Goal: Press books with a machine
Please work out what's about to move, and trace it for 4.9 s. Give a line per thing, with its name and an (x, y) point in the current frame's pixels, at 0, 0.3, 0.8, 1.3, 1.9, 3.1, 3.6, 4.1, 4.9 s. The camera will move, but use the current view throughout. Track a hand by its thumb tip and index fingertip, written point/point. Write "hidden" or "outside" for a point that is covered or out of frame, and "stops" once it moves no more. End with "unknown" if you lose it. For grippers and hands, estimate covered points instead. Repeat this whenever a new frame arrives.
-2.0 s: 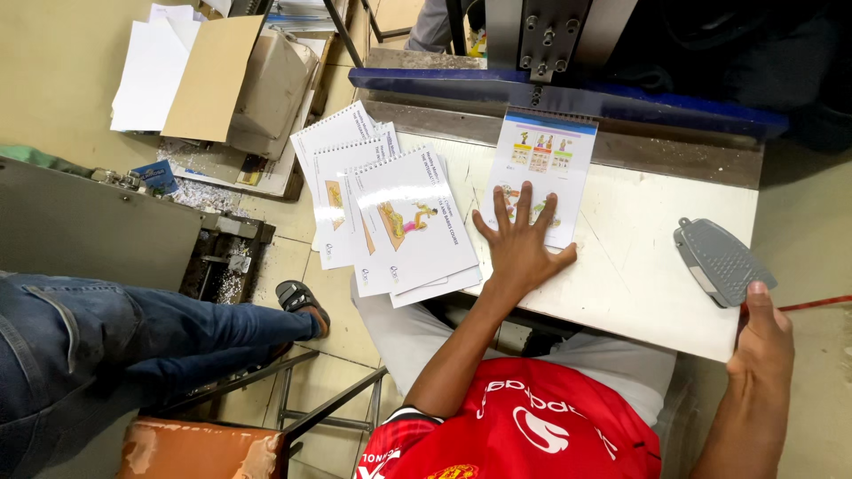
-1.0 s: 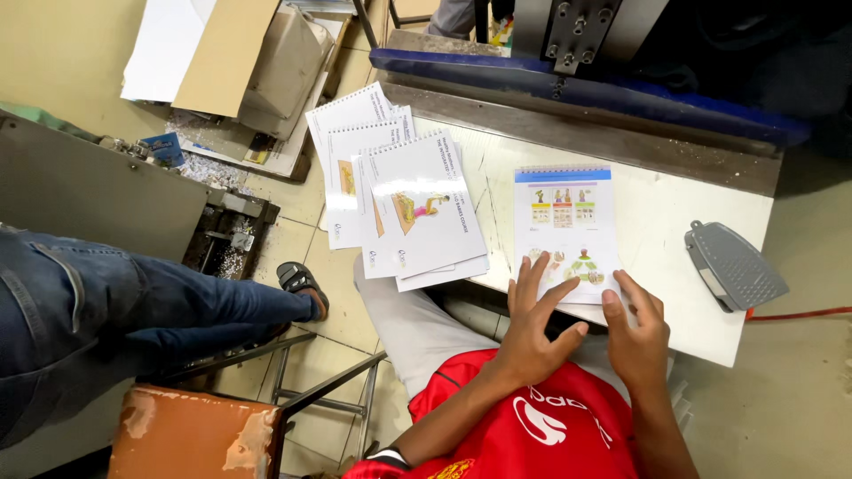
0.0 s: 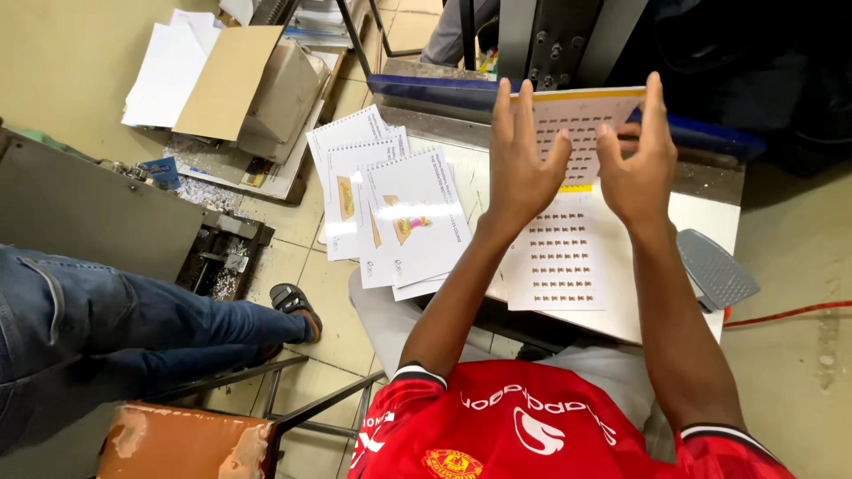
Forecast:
white spiral-bound illustrated booklet: (559, 220) (555, 221) (556, 219) (552, 243) (558, 243) (411, 211) stops
left hand: (564, 135)/(528, 80) (555, 171)/(533, 108) (551, 150)/(533, 91) (520, 226)/(511, 210) (549, 168)/(533, 164) (422, 229)/(399, 205) (400, 247)/(385, 226) (521, 243)/(514, 190) (556, 184)/(554, 151)
right hand: (603, 129)/(661, 75) (602, 157)/(661, 99) (596, 152)/(652, 88) (695, 238)/(662, 251) (586, 245)/(614, 230) unknown

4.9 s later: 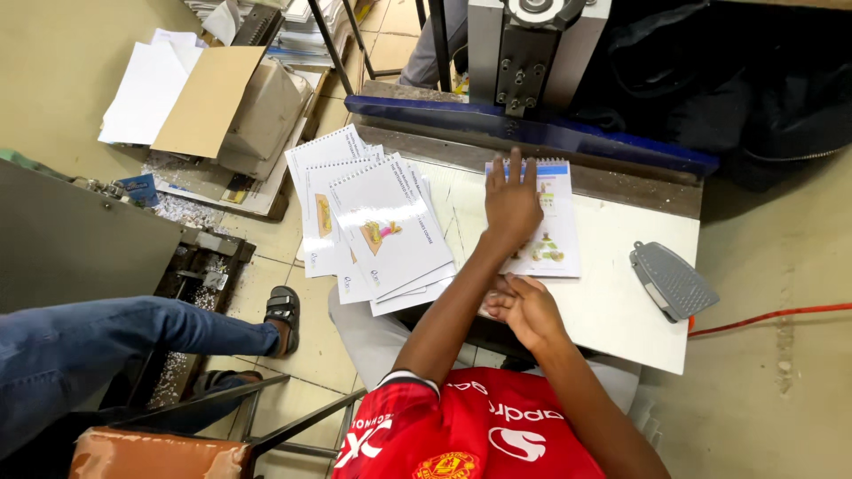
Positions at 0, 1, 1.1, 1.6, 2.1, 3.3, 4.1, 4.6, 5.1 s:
white spiral-bound illustrated booklet: (535, 220) (522, 206) (521, 205) (521, 205) (522, 206) (523, 205) (548, 268) (539, 264) (553, 291)
left hand: (533, 199)/(531, 169) (526, 259)/(520, 230) (523, 259)/(519, 229) (524, 257)/(521, 228) (523, 256)/(521, 227) (523, 254)/(489, 225) (534, 307)/(514, 256) (527, 193)/(487, 145) (488, 212)/(488, 204)
right hand: (509, 280)/(503, 286) (587, 248)/(589, 236) (663, 255)/(676, 248) (695, 304)/(684, 297) (707, 298)/(697, 292) (535, 276)/(557, 251) (597, 289)/(631, 247) (563, 185)/(617, 137) (582, 258)/(585, 257)

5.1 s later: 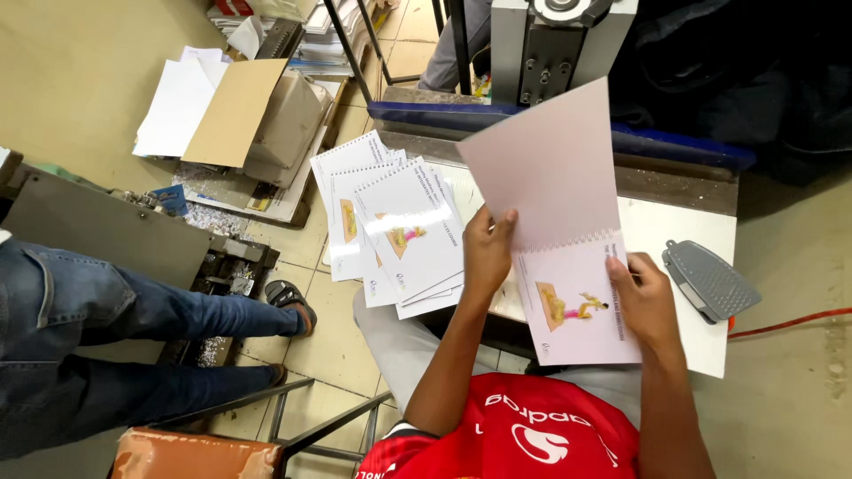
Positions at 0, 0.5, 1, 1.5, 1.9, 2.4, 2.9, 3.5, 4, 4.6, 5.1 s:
white spiral-bound illustrated booklet: (579, 293) (545, 310) (423, 221) stops
white spiral-bound illustrated booklet: hidden hidden hidden outside outside outside (730, 9) (558, 222) (557, 203) (548, 202) (549, 200)
left hand: (512, 212)/(512, 204) (505, 294)/(500, 300) (378, 200)/(341, 184) (385, 293)/(384, 283) (359, 284)/(362, 274) (345, 287)/(348, 276) (457, 282)/(461, 259) (554, 275)/(561, 277) (556, 269)/(545, 237) (566, 258)/(551, 229) (564, 257)/(550, 226)
right hand: (610, 259)/(614, 257) (589, 287)/(601, 263) (530, 167)/(527, 163) outside outside outside outside (537, 175)/(540, 162) (538, 175)/(551, 157) (540, 173)/(539, 154) (680, 234)/(685, 222)

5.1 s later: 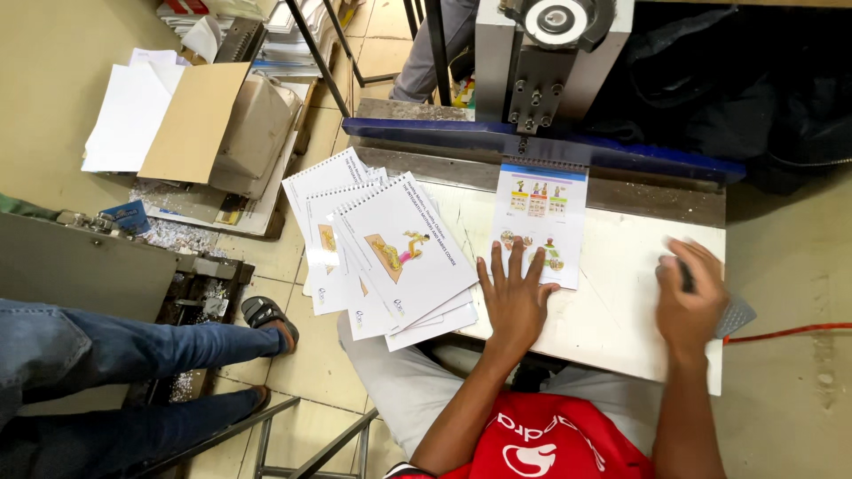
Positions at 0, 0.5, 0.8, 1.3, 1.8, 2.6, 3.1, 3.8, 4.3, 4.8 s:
white spiral-bound illustrated booklet: (539, 224) (541, 226) (540, 227) (539, 225) (538, 225) (545, 234) (570, 294) (570, 290) (561, 328) (584, 365)
left hand: (557, 284)/(541, 250) (559, 284)/(543, 249) (560, 285)/(545, 251) (560, 288)/(546, 250) (571, 287)/(562, 257) (546, 280)/(522, 258) (548, 365)/(544, 333) (553, 239)/(559, 226) (526, 238)/(533, 254) (517, 433)/(533, 355)
right hand: (674, 258)/(677, 245) (734, 320)/(710, 316) (749, 324)/(720, 336) (750, 321)/(721, 334) (728, 319)/(704, 328) (562, 316)/(588, 284) (596, 379)/(600, 345) (639, 306)/(669, 256) (624, 320)/(608, 315) (649, 340)/(640, 355)

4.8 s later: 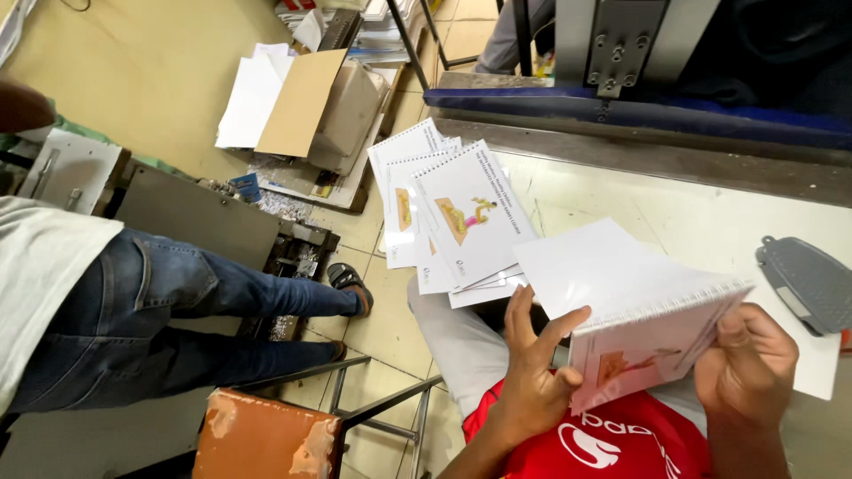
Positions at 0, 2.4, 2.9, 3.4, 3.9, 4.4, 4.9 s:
white spiral-bound illustrated booklet: (648, 339) (482, 210) stops
white spiral-bound illustrated booklet: hidden hidden (640, 280) (626, 216) (626, 202) (620, 199) (616, 199)
left hand: (556, 368)/(586, 311) (532, 254)/(550, 204) (607, 226)/(608, 209) (661, 265)/(626, 223) (662, 271)/(624, 226) (649, 267)/(633, 240) (652, 265)/(638, 227)

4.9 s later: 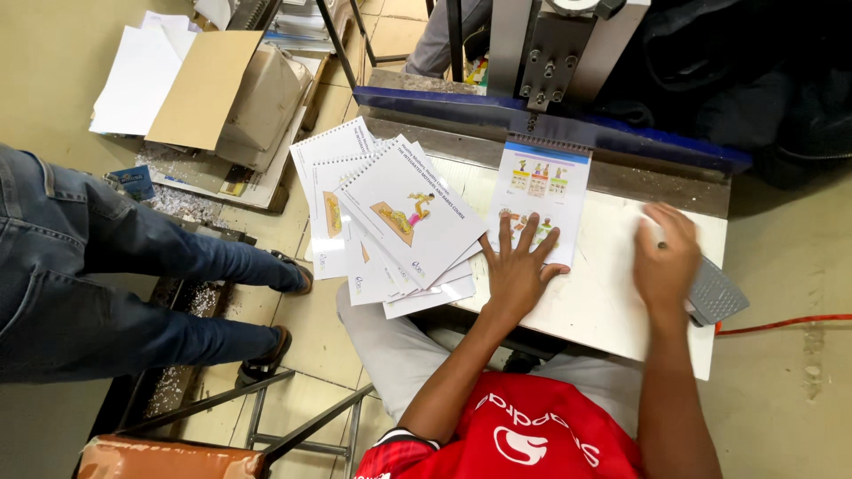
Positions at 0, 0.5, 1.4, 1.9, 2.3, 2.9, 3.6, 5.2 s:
white spiral-bound illustrated booklet: (538, 204) (540, 203) (540, 201) (545, 207) (560, 242) (575, 287) (577, 331) (412, 225)
left hand: (569, 267)/(557, 231) (568, 268)/(555, 229) (569, 269)/(557, 228) (561, 249)/(532, 220) (532, 284)/(539, 273) (546, 229)/(538, 202) (535, 347)/(540, 343) (464, 318)/(479, 308)
right hand: (645, 222)/(646, 210) (715, 300)/(703, 294) (725, 300)/(711, 297) (597, 275)/(618, 256) (579, 309)/(598, 286) (634, 274)/(646, 246) (627, 314)/(626, 304) unknown

